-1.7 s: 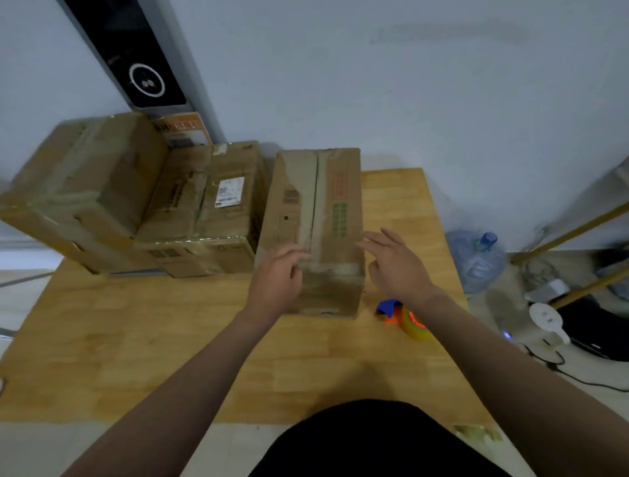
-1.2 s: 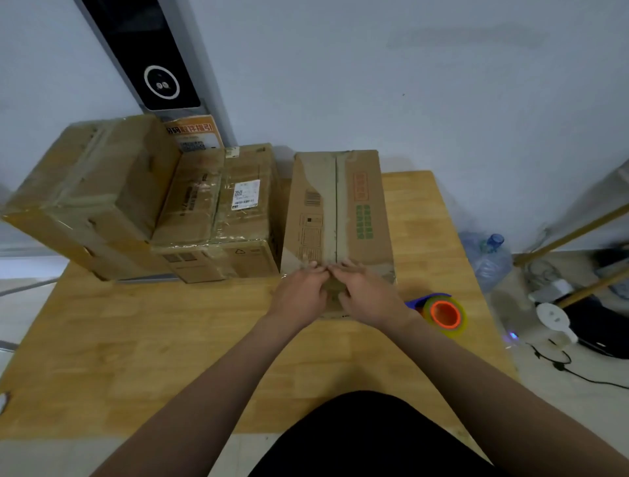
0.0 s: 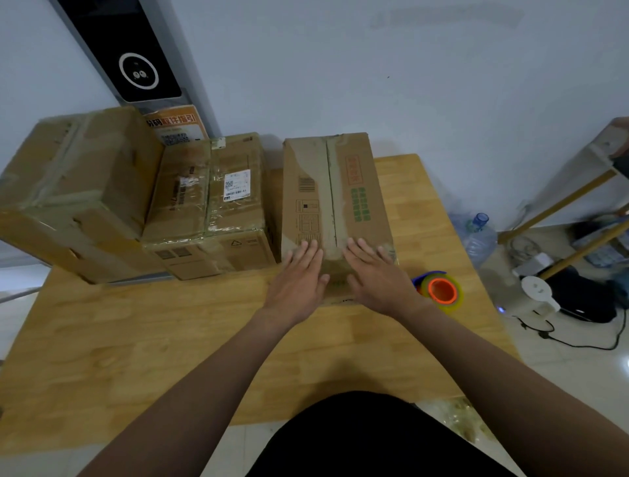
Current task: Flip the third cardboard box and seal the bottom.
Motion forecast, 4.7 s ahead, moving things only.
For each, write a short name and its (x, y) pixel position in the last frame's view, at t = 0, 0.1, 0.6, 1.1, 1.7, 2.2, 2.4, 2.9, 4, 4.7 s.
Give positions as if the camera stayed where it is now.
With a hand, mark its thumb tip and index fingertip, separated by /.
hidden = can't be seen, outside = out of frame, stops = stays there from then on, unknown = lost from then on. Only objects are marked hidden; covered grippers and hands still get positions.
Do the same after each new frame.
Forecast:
cardboard box with red and green print: (334, 211) (335, 212) (334, 215) (333, 213) (333, 212) (332, 209) (333, 206) (332, 207) (331, 232) (316, 353)
left hand: (326, 271)/(319, 244) (320, 274)/(309, 243) (333, 272)/(330, 242) (326, 264)/(297, 239) (312, 250)/(273, 236) (342, 258)/(323, 212) (330, 260)/(319, 217) (286, 263)/(307, 228) (279, 275)/(286, 240) (296, 382)/(277, 363)
right hand: (349, 274)/(345, 245) (360, 275)/(361, 244) (338, 277)/(333, 246) (356, 263)/(379, 243) (381, 241)/(402, 240) (338, 244)/(337, 221) (341, 254)/(338, 223) (375, 253)/(370, 232) (379, 270)/(374, 250) (364, 399)/(342, 387)

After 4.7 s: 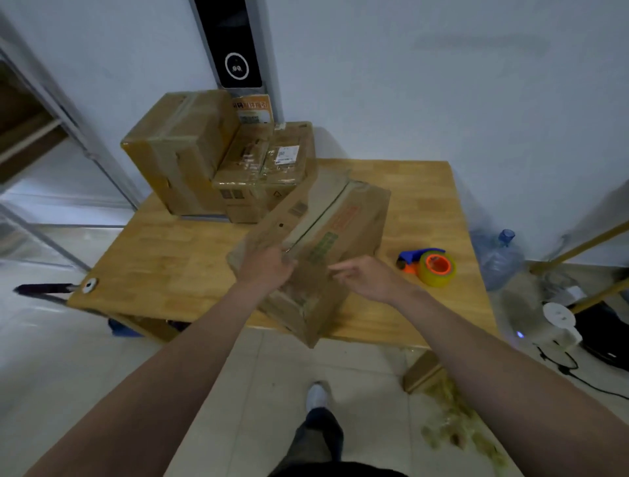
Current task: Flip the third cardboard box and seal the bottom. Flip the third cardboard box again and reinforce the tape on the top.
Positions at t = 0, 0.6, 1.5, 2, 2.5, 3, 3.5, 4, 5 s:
cardboard box with red and green print: (314, 246) (301, 262) (309, 277) (354, 257) (352, 193) (363, 159) (366, 158) (368, 155) (364, 160)
blue and orange tape dispenser: (429, 266) (429, 266) (429, 266) (429, 266) (429, 266) (429, 266) (425, 264) (454, 150) outside
left hand: (297, 260)/(288, 254) (259, 294)/(288, 273) (373, 338)/(360, 288) (327, 299)/(330, 265) (323, 219)/(326, 199) (381, 184)/(378, 171) (398, 182)/(390, 180) (390, 168)/(403, 161) outside
right hand: (341, 279)/(328, 272) (341, 240)/(327, 232) (368, 286)/(370, 261) (385, 290)/(380, 275) (368, 218)/(370, 214) (433, 214)/(426, 201) (438, 257)/(428, 251) (465, 170)/(475, 144) outside

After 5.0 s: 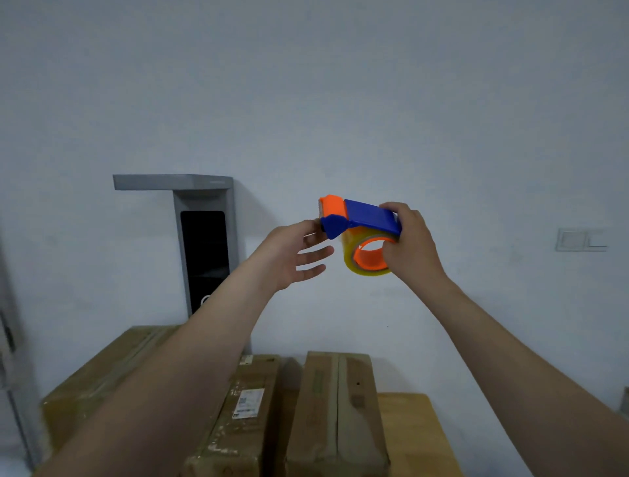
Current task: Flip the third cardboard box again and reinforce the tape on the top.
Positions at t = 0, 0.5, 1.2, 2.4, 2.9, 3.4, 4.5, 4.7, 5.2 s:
blue and orange tape dispenser: (364, 234) (365, 236) (405, 287) (410, 447) (401, 446) (391, 452) stops
left hand: (323, 225)/(327, 231) (315, 219)/(319, 230) (293, 264)/(296, 277) (299, 433)/(304, 456) (273, 441)/(278, 451) (272, 453)/(277, 463) (290, 439)/(277, 439) (328, 448)/(287, 426) (295, 450)/(276, 442)
right hand: (388, 243)/(382, 210) (392, 245)/(388, 204) (435, 295)/(425, 260) (432, 462)/(413, 420) (428, 455)/(412, 423) (420, 465)/(402, 430) (412, 466)/(399, 433) (414, 467)/(402, 434) (416, 473)/(401, 435)

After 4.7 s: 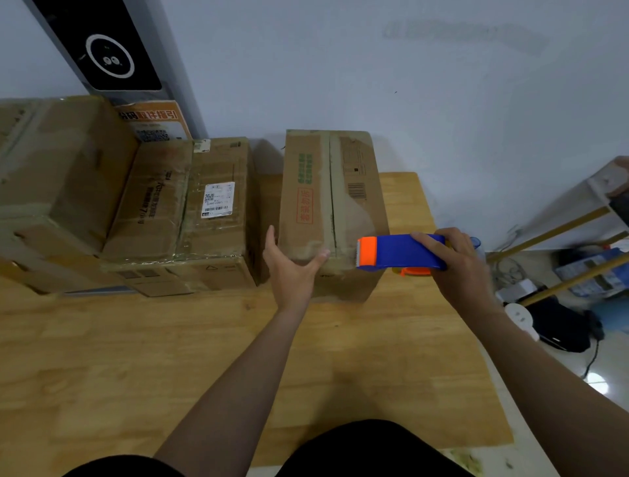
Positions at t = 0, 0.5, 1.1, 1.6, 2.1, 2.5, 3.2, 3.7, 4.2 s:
cardboard box with red and green print: (330, 211) (329, 212) (329, 214) (327, 211) (325, 210) (324, 211) (321, 209) stops
blue and orange tape dispenser: (403, 253) (401, 254) (403, 255) (403, 255) (415, 253) (436, 253) (424, 258) (426, 259) (438, 256)
left hand: (328, 250)/(272, 228) (287, 251)/(260, 241) (306, 243)/(284, 213) (328, 239)/(316, 217) (328, 238)/(316, 220) (312, 239)/(302, 225) (353, 236)/(354, 217) (378, 234)/(352, 221) (385, 237)/(360, 223)
right hand: (426, 260)/(419, 231) (425, 263)/(418, 232) (421, 266)/(419, 232) (419, 265)/(416, 233) (435, 257)/(425, 229) (453, 258)/(445, 229) (440, 268)/(431, 237) (439, 272)/(433, 239) (451, 269)/(448, 236)

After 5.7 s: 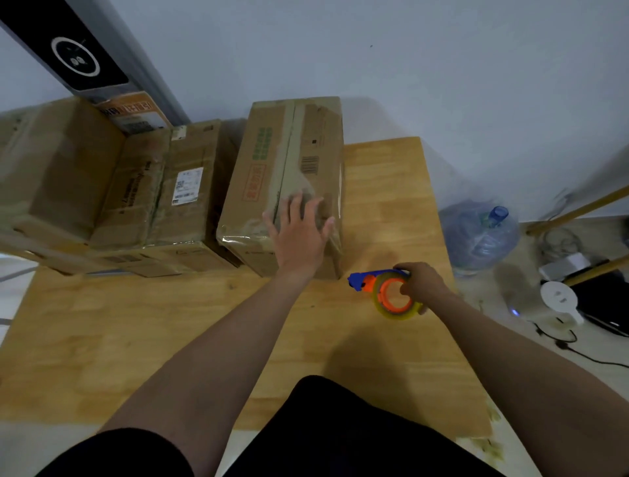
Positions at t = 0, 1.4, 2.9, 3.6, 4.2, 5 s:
cardboard box with red and green print: (286, 185) (264, 191) (266, 190) (277, 185) (267, 209) (254, 233)
blue and orange tape dispenser: (388, 290) (371, 284) stops
left hand: (330, 216)/(317, 202) (242, 244)/(252, 220) (245, 248)/(226, 219) (238, 217)/(238, 230) (220, 238)/(228, 254) (243, 290)/(251, 249)
right hand: (409, 290)/(395, 270) (266, 256)/(273, 228) (305, 251)/(320, 227) (319, 213)/(333, 220) (312, 240)/(326, 253) (244, 282)/(253, 253)

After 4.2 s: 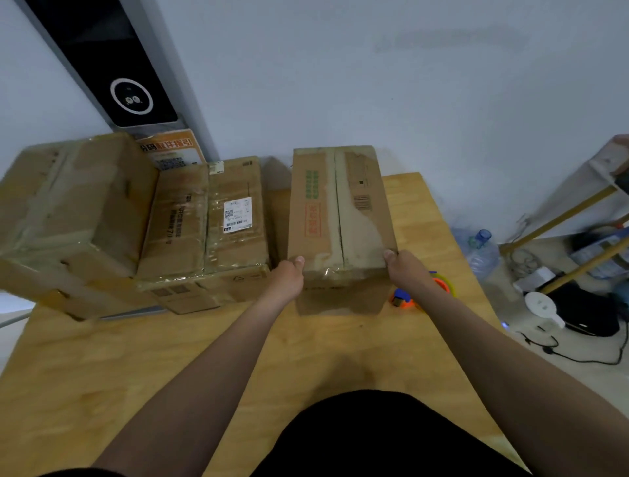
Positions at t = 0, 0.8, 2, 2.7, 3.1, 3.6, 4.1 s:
cardboard box with red and green print: (340, 226) (339, 246) (339, 246) (341, 244) (338, 244) (336, 242) (332, 236)
left hand: (298, 255)/(297, 274) (331, 302)/(330, 263) (317, 298)/(319, 276) (291, 301)/(305, 256) (285, 301)/(271, 261) (278, 281)/(277, 254) (331, 282)/(328, 254)
right hand: (388, 251)/(394, 264) (337, 292)/(335, 266) (341, 298)/(337, 284) (409, 290)/(394, 268) (402, 287)/(396, 269) (404, 265)/(405, 271) (340, 277)/(336, 258)

